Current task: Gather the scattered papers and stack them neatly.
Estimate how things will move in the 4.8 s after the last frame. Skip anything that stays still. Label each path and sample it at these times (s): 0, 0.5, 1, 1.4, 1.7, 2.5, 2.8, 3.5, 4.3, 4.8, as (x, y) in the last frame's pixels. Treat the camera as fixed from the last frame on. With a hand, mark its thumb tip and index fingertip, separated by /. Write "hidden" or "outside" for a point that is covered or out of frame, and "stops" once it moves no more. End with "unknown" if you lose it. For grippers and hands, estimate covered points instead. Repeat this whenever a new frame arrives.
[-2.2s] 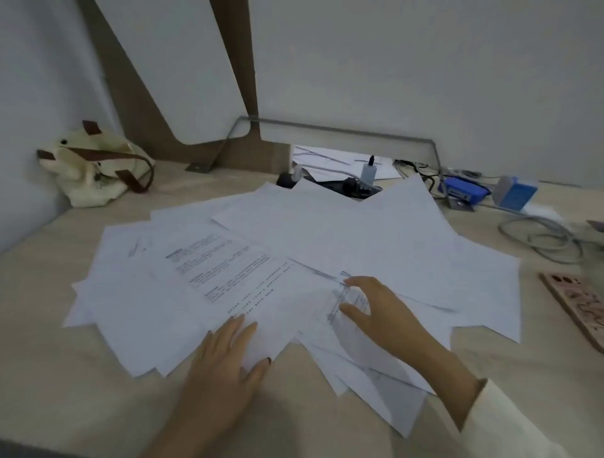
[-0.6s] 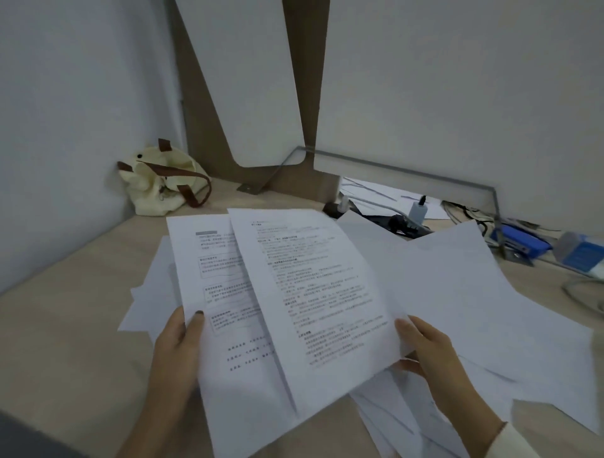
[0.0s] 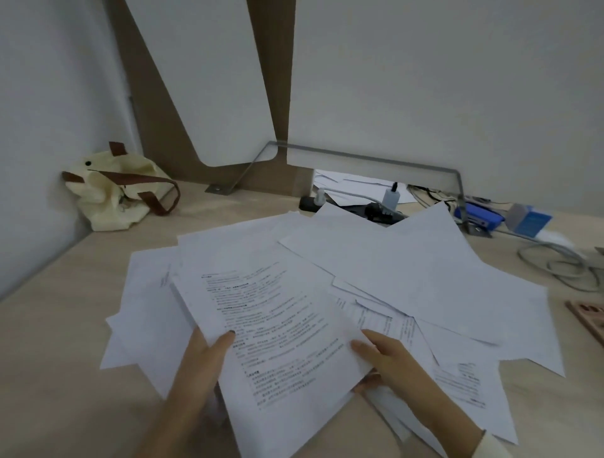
stack of printed papers: (269, 345) (271, 327) (277, 334) (281, 337) (344, 347) (333, 352) (324, 346) (320, 336) (331, 345) (326, 340)
sheet with dense text: (269, 335) (270, 325) (270, 329) (257, 304) (273, 362) hidden hidden hidden hidden hidden
pair of sheets with boxed text: (368, 260) (374, 261) (370, 217) (372, 264) (362, 341) (359, 363) hidden hidden hidden hidden
sheet with dense text: hidden hidden hidden hidden hidden hidden hidden (365, 255) (341, 311) (327, 321)
left hand: (236, 328)/(232, 306) (228, 318)/(219, 300) (224, 332)/(215, 314) (258, 336)/(247, 314) (273, 342)/(267, 322) (262, 332)/(257, 318) (259, 323)/(255, 316) (272, 343)/(264, 321) (265, 323)/(266, 321) (282, 334)/(268, 316)
right hand: (352, 341)/(338, 344) (387, 302)/(388, 296) (417, 253)/(405, 258) (476, 239)/(455, 226) (418, 306)/(402, 306) (410, 315)/(405, 298) (377, 294)/(370, 284) (384, 290)/(379, 293) (425, 343)/(399, 316) (382, 377)/(361, 361)

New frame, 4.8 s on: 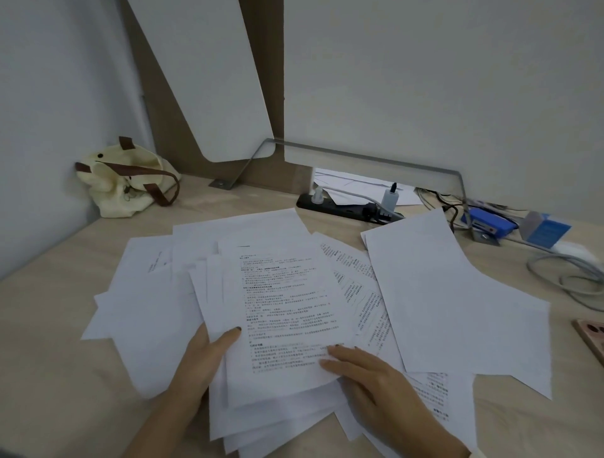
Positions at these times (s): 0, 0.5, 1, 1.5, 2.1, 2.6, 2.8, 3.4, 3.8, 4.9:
stack of printed papers: (283, 335) (287, 333) (286, 332) (245, 358) (264, 336) (258, 341) (263, 336) (310, 298) (394, 251) (402, 302)
sheet with dense text: (288, 316) (291, 319) (285, 318) (239, 348) (249, 318) (251, 327) hidden hidden hidden hidden
sheet with boxed text: (429, 293) (429, 293) (364, 288) (321, 310) (360, 350) (314, 354) (287, 337) (320, 303) (395, 268) (396, 298)
left hand: (241, 326)/(235, 309) (233, 336)/(230, 311) (232, 339)/(233, 315) (229, 338)/(237, 322) (229, 342)/(240, 318) (234, 339)/(247, 326) (247, 323)/(245, 309) (252, 315)/(247, 284) (295, 290)/(294, 252) (314, 320)/(319, 296)
right hand: (332, 376)/(316, 359) (399, 333)/(411, 298) (392, 299)/(376, 291) (390, 318)/(374, 305) (415, 289)/(406, 290) (305, 305)/(296, 286) (259, 298)/(258, 275) (362, 287)/(356, 273) (428, 279)/(422, 251) (450, 332)/(431, 333)

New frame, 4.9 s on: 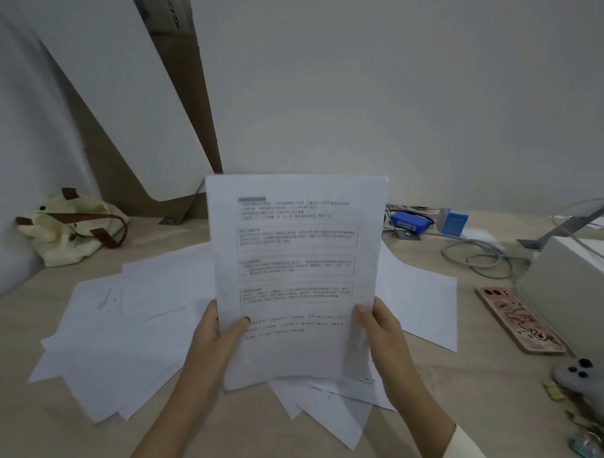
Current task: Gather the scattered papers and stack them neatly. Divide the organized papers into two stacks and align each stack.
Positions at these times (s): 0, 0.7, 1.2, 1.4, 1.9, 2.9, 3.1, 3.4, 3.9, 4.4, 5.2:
stack of printed papers: (296, 279) (443, 384) (356, 326) stops
sheet with boxed text: (296, 279) (437, 384) (437, 390) (437, 390) hidden hidden hidden hidden hidden hidden hidden
bundle of printed papers: (123, 335) (123, 335) (123, 335) (123, 335) (123, 335) (132, 296) (112, 304) (84, 299) (146, 252) (171, 219) (154, 366)
sheet with boxed text: hidden hidden hidden hidden hidden hidden hidden hidden hidden (177, 220) (241, 263)
left hand: (247, 314)/(249, 293) (363, 362)/(357, 387) (350, 357)/(346, 373) (293, 344)/(296, 342) (163, 374)/(145, 355) (89, 328)/(87, 316) (64, 281)/(63, 266) (63, 234)/(64, 213) (31, 291)/outside (94, 280)/(87, 254) (80, 363)/(92, 344)
right hand: (358, 306)/(345, 310) (493, 390)/(479, 373) (460, 383)/(459, 355) (372, 345)/(371, 323) (195, 340)/(203, 312) (233, 282)/(221, 258) (208, 257)/(191, 223) (164, 263)/(148, 259) (211, 240)/(206, 250) (237, 199)/(223, 198) (271, 250)/(263, 219)

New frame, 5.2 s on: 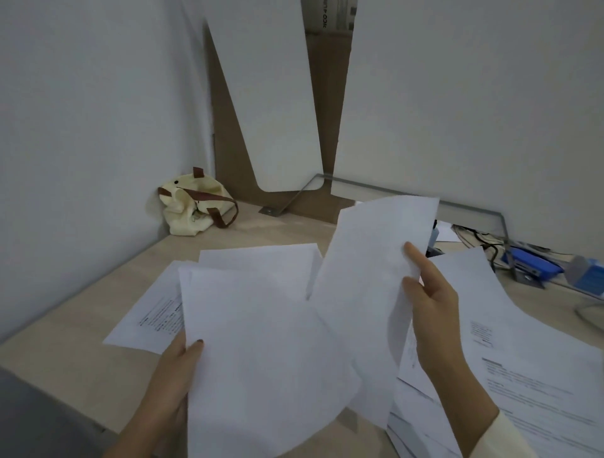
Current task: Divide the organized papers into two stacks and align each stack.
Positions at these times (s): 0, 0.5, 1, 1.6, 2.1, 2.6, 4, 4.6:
bundle of printed papers: (260, 359) (246, 409) (263, 405) (266, 404) (234, 382) (229, 372) (216, 378) (174, 375)
sheet with boxed text: (373, 283) (315, 334) (287, 323) (318, 339) (219, 372) (227, 367) hidden hidden
sheet with boxed text: hidden hidden hidden hidden hidden hidden (282, 329) (299, 288)
left hand: (205, 341)/(213, 323) (224, 329)/(240, 325) (193, 321)/(226, 323) (269, 334)/(247, 326) (169, 345)/(173, 337) (166, 345)/(169, 332) (153, 360)/(153, 343) (103, 372)/(106, 354)
right hand: (410, 277)/(406, 242) (265, 361)/(257, 299) (300, 347)/(281, 348) (343, 332)/(342, 348) (315, 370)/(336, 347) (386, 282)/(390, 293) (298, 336)/(320, 316) (353, 296)/(345, 303)

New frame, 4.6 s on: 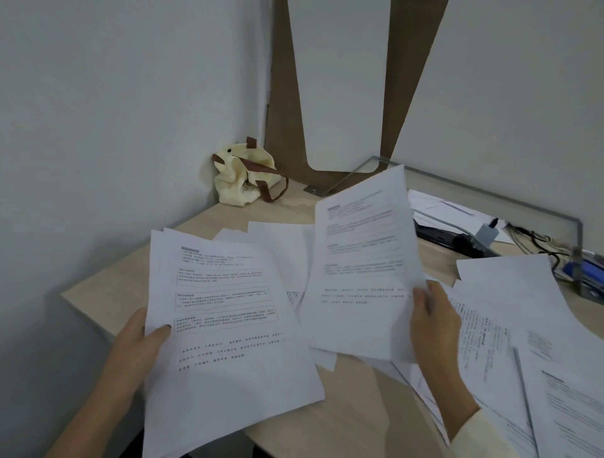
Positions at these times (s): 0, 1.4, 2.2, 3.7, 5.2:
bundle of printed papers: (226, 335) (310, 347) (310, 361) (298, 358) (254, 337)
sheet with boxed text: (363, 269) (313, 343) (313, 357) hidden hidden
sheet with dense text: (477, 340) (477, 340) (347, 294) (298, 357) (256, 336)
sheet with dense text: (283, 246) (283, 246) (283, 246) (283, 246) (359, 195)
left hand: (170, 323)/(171, 306) (252, 327)/(245, 305) (249, 318)/(260, 311) (244, 325)/(241, 306) (198, 313)/(196, 298)
right hand: (422, 286)/(413, 291) (408, 352)/(417, 341) (388, 327)/(369, 323) (352, 301)/(346, 285) (418, 228)/(407, 228)

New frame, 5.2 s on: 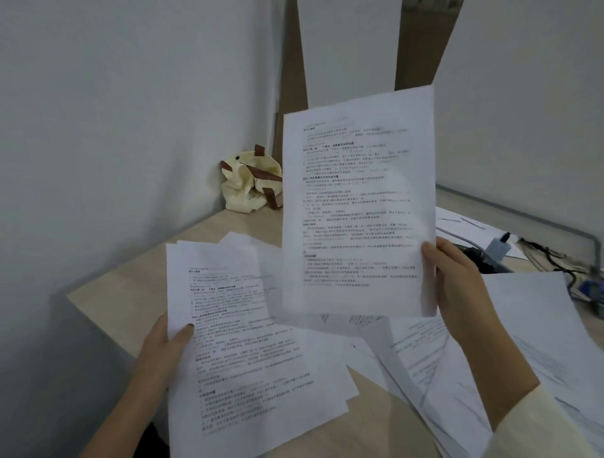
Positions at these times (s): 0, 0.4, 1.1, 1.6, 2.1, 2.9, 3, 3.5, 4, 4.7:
bundle of printed papers: (250, 349) (229, 371) (258, 354) (263, 342) (289, 337) (307, 368) (308, 369) (293, 371) (301, 361) (222, 353)
sheet with dense text: (250, 349) (209, 382) hidden hidden hidden hidden hidden hidden hidden hidden
sheet with dense text: (361, 208) (279, 327) (258, 349) (263, 343) (284, 337) hidden hidden hidden hidden hidden
sheet with dense text: (204, 281) (204, 281) (204, 281) (204, 281) (374, 221) (308, 358) (318, 365) (413, 325) (302, 346) (223, 345)
left hand: (194, 322)/(193, 307) (193, 327)/(196, 318) (202, 316)/(191, 303) (201, 314)/(198, 305) (229, 312)/(225, 301) (237, 310)/(257, 309) (236, 309)/(258, 311) (242, 308)/(265, 309) (266, 328)/(262, 301) (165, 326)/(166, 308)
right hand: (421, 243)/(409, 243) (357, 325)/(351, 339) (338, 283)/(348, 270) (327, 282)/(339, 274) (452, 235)/(448, 234) (395, 360)/(403, 340) (408, 361)/(408, 341) (498, 351)/(486, 351) (389, 350)/(380, 349) (332, 348)/(338, 314)

